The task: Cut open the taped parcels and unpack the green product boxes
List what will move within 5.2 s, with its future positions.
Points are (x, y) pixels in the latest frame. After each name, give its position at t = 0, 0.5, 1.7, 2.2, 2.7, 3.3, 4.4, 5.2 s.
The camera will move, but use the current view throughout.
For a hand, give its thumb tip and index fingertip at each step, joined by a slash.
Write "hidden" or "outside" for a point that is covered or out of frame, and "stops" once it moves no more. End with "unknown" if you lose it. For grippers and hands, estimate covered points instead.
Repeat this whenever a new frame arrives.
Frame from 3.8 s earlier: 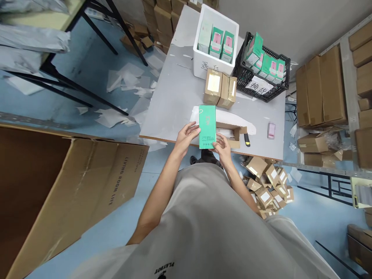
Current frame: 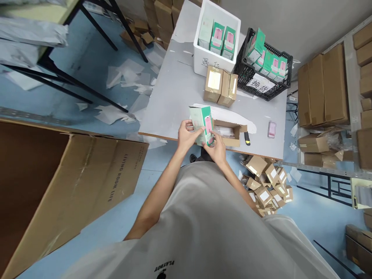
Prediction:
green product box with pink picture: (202, 126) (199, 131) (194, 138) (198, 136) (203, 136) (207, 130) (203, 135) (204, 126)
left hand: (203, 127)/(192, 122) (199, 127)/(196, 124) (188, 118)/(185, 119) (188, 107)/(190, 116) (200, 113)/(195, 117) (194, 120)/(191, 119) (198, 112)/(199, 114) (189, 139)/(188, 137)
right hand: (202, 143)/(209, 132) (207, 143)/(207, 141) (201, 150)/(205, 140) (208, 142)/(203, 146) (208, 145)/(210, 141) (211, 145)/(212, 136) (211, 144)/(210, 143) (215, 131)/(213, 120)

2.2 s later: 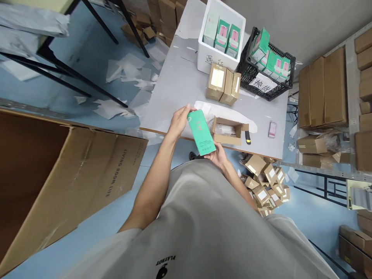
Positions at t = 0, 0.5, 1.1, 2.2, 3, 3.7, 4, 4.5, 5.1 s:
green product box with pink picture: (201, 133) (205, 132) (209, 127) (206, 132) (206, 123) (212, 114) (220, 118) (240, 118) (267, 66)
left hand: (192, 103)/(193, 112) (203, 110)/(198, 113) (197, 116)/(194, 116) (202, 109)/(202, 111) (192, 135)/(191, 133) (220, 82)/(215, 95) (225, 87)/(215, 98) (239, 109)/(237, 110) (260, 79)/(259, 73)
right hand: (210, 140)/(205, 143) (211, 142)/(212, 138) (213, 142)/(214, 133) (213, 141)/(212, 140) (218, 129)/(216, 117) (213, 125)/(214, 117) (229, 118)/(222, 121) (242, 125)/(240, 123) (270, 70)/(268, 75)

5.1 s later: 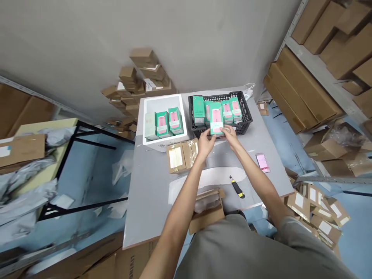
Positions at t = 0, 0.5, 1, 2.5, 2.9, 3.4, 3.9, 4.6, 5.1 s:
green product box with pink picture: (216, 119) (214, 106) stops
open cardboard box with plastic padding: (206, 211) (206, 211) (206, 211) (210, 205) (211, 202) (208, 211) (205, 210) (260, 262) outside
left hand: (215, 135)/(212, 129) (189, 170)/(186, 165) (182, 197)/(174, 189) (206, 206)/(211, 201) (211, 208)/(212, 205) (197, 210)/(201, 204) (185, 211)/(189, 213) (242, 235)/(241, 234) (301, 263)/(291, 263)
right hand: (218, 126)/(222, 126) (213, 138)/(213, 136) (219, 183)/(222, 179) (215, 209)/(211, 202) (213, 202)/(210, 201) (229, 193)/(229, 194) (223, 195)/(222, 198) (283, 266)/(278, 271) unknown

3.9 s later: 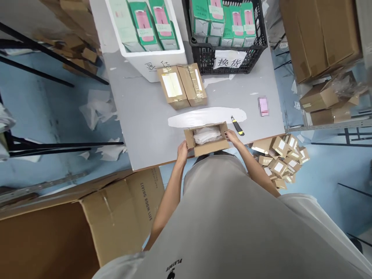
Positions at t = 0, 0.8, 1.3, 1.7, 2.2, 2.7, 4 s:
open cardboard box with plastic padding: (208, 139) (253, 170) (283, 189) (282, 195) hidden hidden hidden
left hand: (188, 138)/(191, 142) (240, 156)/(238, 158) (277, 174)/(270, 175) (294, 185)/(285, 184) (256, 157)/(247, 158) (194, 136)/(192, 134) (182, 98)/(156, 93)
right hand: (223, 130)/(222, 133) (268, 173)/(262, 177) unknown

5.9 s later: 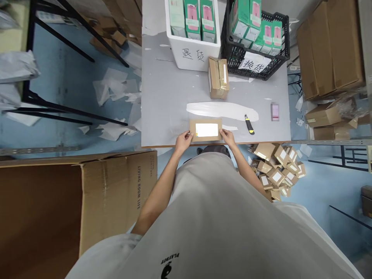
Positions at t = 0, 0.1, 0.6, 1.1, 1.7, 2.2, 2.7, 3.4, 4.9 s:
left hand: (192, 135)/(191, 132) (191, 135)/(192, 133) (193, 143)/(193, 140) (188, 130)/(188, 129) (189, 141)/(186, 133) (192, 136)/(191, 133) unknown
right hand: (218, 129)/(217, 130) (218, 129)/(217, 131) (219, 140)/(218, 139) (219, 129)/(219, 131) (220, 138)/(219, 134) (217, 132)/(216, 132) (219, 132)/(217, 134) (220, 125)/(219, 130) (218, 135)/(217, 137)

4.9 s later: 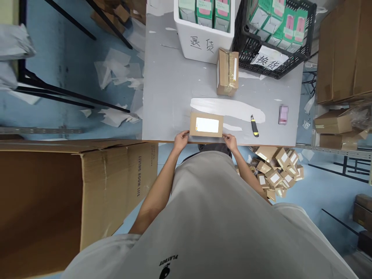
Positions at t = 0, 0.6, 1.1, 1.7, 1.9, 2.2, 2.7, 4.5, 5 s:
taped parcel with white label: (206, 125) (208, 126) (207, 127) (208, 124) (207, 126) (207, 126) (205, 124) (208, 126) (232, 127)
left hand: (189, 134)/(192, 131) (189, 126)/(190, 127) (191, 136)/(191, 129) (193, 128)/(192, 128) (189, 129)/(192, 132) (193, 138)/(193, 137) (187, 124)/(187, 125) (192, 125)/(193, 124) (238, 145)/(245, 136)
right hand: (221, 134)/(220, 136) (224, 126)/(223, 128) (223, 137)/(222, 134) (221, 128)/(221, 130) (223, 129)/(221, 134) (221, 137)/(220, 137) (220, 122)/(221, 128) (224, 124)/(223, 126) unknown

